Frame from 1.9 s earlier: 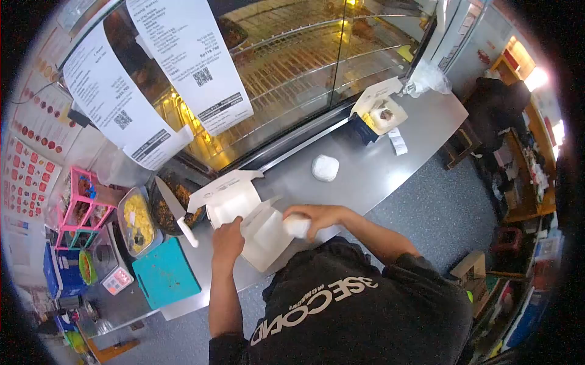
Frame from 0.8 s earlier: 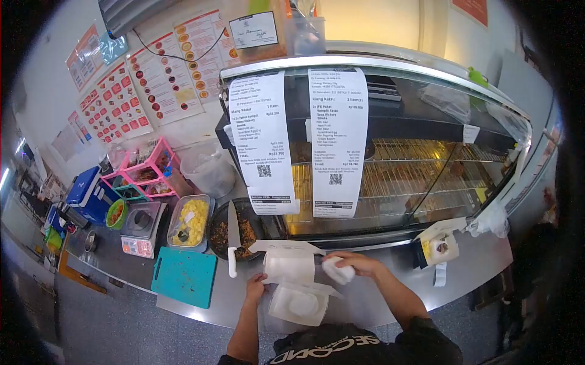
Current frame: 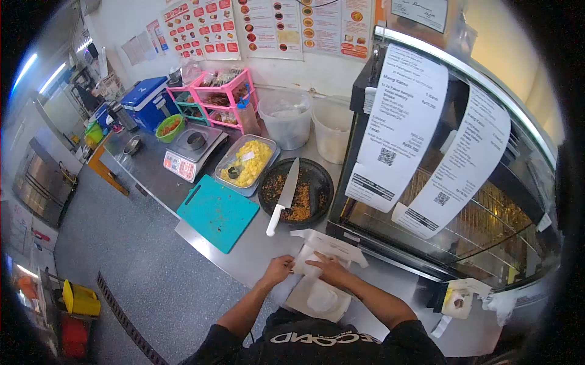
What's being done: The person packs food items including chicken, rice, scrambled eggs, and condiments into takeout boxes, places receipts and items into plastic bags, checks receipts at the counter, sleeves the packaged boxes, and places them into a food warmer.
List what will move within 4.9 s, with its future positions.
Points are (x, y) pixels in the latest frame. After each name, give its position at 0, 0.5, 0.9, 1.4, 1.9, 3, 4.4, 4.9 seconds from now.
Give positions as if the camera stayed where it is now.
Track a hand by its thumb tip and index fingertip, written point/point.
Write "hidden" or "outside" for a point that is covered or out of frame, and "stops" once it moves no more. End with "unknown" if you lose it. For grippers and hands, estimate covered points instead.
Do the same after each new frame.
white paper takeout box: (324, 255) (346, 255) stops
left hand: (296, 262)/(296, 262) (282, 113)/(277, 111) (279, 113)/(281, 114) (271, 212)/(269, 198) (321, 297)/(325, 291) (245, 255)/(239, 251) (206, 142)/(204, 137) (327, 242)/(328, 239)
right hand: (318, 279)/(307, 263) (356, 277)/(358, 262) (285, 207)/(296, 194) (305, 236)/(304, 222) (338, 286)/(337, 278) (233, 194)/(250, 177) (209, 144)/(225, 138) (320, 293)/(320, 292)

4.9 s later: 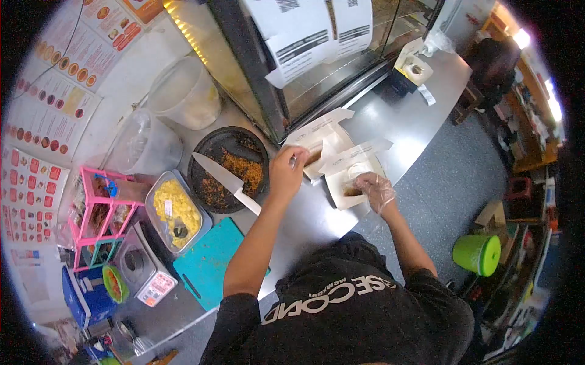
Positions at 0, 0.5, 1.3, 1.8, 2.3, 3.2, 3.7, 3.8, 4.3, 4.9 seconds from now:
brown sauce packet: (313, 157) (316, 143) stops
left hand: (305, 152)/(303, 150) (222, 214)/(221, 207) (176, 252)/(164, 248) (176, 251)/(165, 249) (176, 252)/(166, 249) (178, 251)/(168, 247) (177, 251)/(168, 247) (176, 252)/(165, 248) (177, 250)/(167, 246) (183, 252)/(170, 247)
right hand: (357, 183)/(355, 184) (325, 184)/(320, 176) (174, 239)/(174, 233) (177, 230)/(169, 223) (182, 229)/(183, 224) (177, 239)/(176, 226) (177, 242)/(173, 225) (178, 239)/(175, 222) (169, 234)/(180, 219) (175, 223)/(175, 212)

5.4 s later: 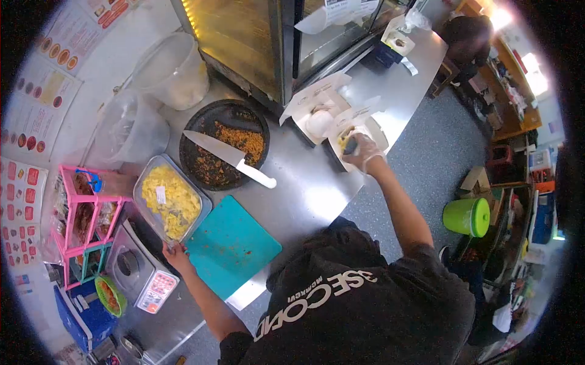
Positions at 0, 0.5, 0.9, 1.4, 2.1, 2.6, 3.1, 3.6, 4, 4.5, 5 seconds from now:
small metal portion cup: (351, 145) (322, 150) (180, 227) (179, 228) (178, 230) (176, 221) (181, 216) (180, 210) (296, 106) (229, 168) (184, 218)
right hand: (350, 157)/(353, 137) (323, 149)/(314, 143) (176, 248)/(171, 230) (157, 206)/(153, 199) (173, 242)/(167, 231) (168, 235)/(165, 228) (170, 232)/(171, 220) (162, 211)/(164, 210) (283, 122)/(277, 109) (320, 117)/(318, 112) (182, 236)/(171, 214)

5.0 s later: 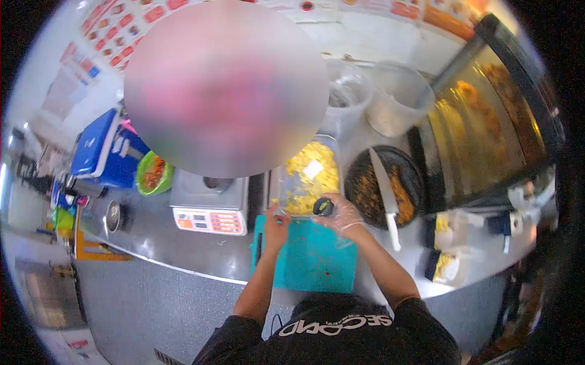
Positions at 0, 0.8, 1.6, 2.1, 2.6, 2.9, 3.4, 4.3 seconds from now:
small metal portion cup: (323, 207) (303, 196) stops
left hand: (287, 215)/(278, 205) (186, 81)/(181, 85) (181, 83)/(170, 77) (314, 96)/(311, 93) (337, 108)/(334, 106) (336, 106)/(332, 105) (341, 106)/(336, 104) (318, 75)/(316, 71)
right hand: (319, 222)/(326, 197) (332, 218)/(334, 209) (376, 246)/(379, 240) (382, 250)/(386, 245) (394, 261)/(397, 259) (403, 263)/(405, 262) (404, 275)/(406, 273) (398, 276)/(401, 273)

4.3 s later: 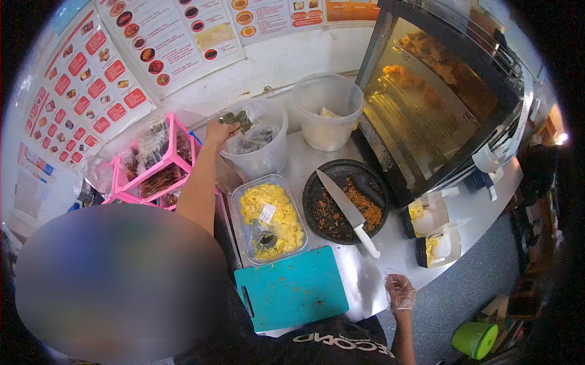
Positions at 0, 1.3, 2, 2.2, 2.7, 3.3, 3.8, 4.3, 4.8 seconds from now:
green condiment packet: (236, 120) (428, 245) (431, 241) (429, 248) stops
green condiment packet: (243, 123) (409, 240) (409, 233) (414, 232) (350, 212) hidden hidden hidden hidden
left hand: (239, 122)/(237, 119) (455, 242)/(449, 238) (457, 235)/(452, 234) (459, 233)/(455, 231) (398, 219)/(394, 216) (429, 240)/(431, 236) (357, 195)/(352, 194) (257, 123)/(247, 116) (302, 174)/(296, 174)
right hand: (387, 282)/(390, 278) (493, 239)/(492, 231) (484, 245)/(482, 236) (483, 244)/(481, 236) (504, 248)/(482, 235) (421, 217)/(409, 209) (443, 302)/(423, 291) (420, 297)/(409, 291) (420, 290)/(411, 284)

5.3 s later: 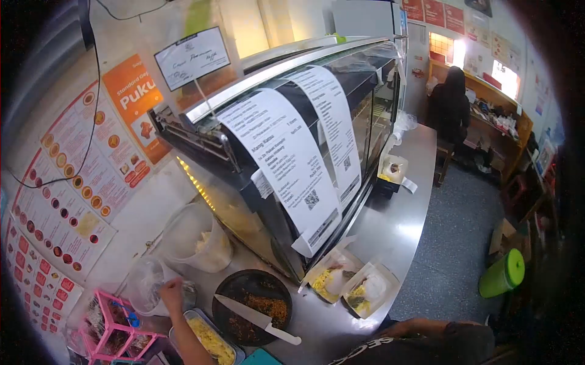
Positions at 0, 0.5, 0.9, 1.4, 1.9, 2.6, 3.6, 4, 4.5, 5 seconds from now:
white paper takeout box: (369, 290) (369, 290) (369, 290) (369, 290) (369, 290) (377, 276) (385, 269) (380, 274) stops
long printed receipt: (336, 128) (336, 128) (364, 151) (385, 249) (376, 248) (367, 231) stops
green condiment packet: (356, 299) (356, 299) (356, 299) (356, 299) (356, 299) (356, 299) (367, 286) (381, 269) (371, 264) (376, 266)
left hand: (180, 282)/(176, 280) (229, 339)/(227, 329) outside (419, 269)/(412, 267) (380, 296)/(377, 297) (366, 298)/(367, 300) (360, 289)/(351, 287) (373, 292)/(366, 289) (367, 293)/(359, 295) (370, 287)/(365, 289)
right hand: (379, 343)/(371, 340) (378, 213)/(385, 177) (403, 183)/(399, 161) (400, 255)/(388, 247) (398, 254)/(388, 248) (402, 268)/(387, 248) (378, 285)/(373, 285) (388, 262)/(386, 260) (375, 258)/(374, 255) (381, 265)/(372, 263)

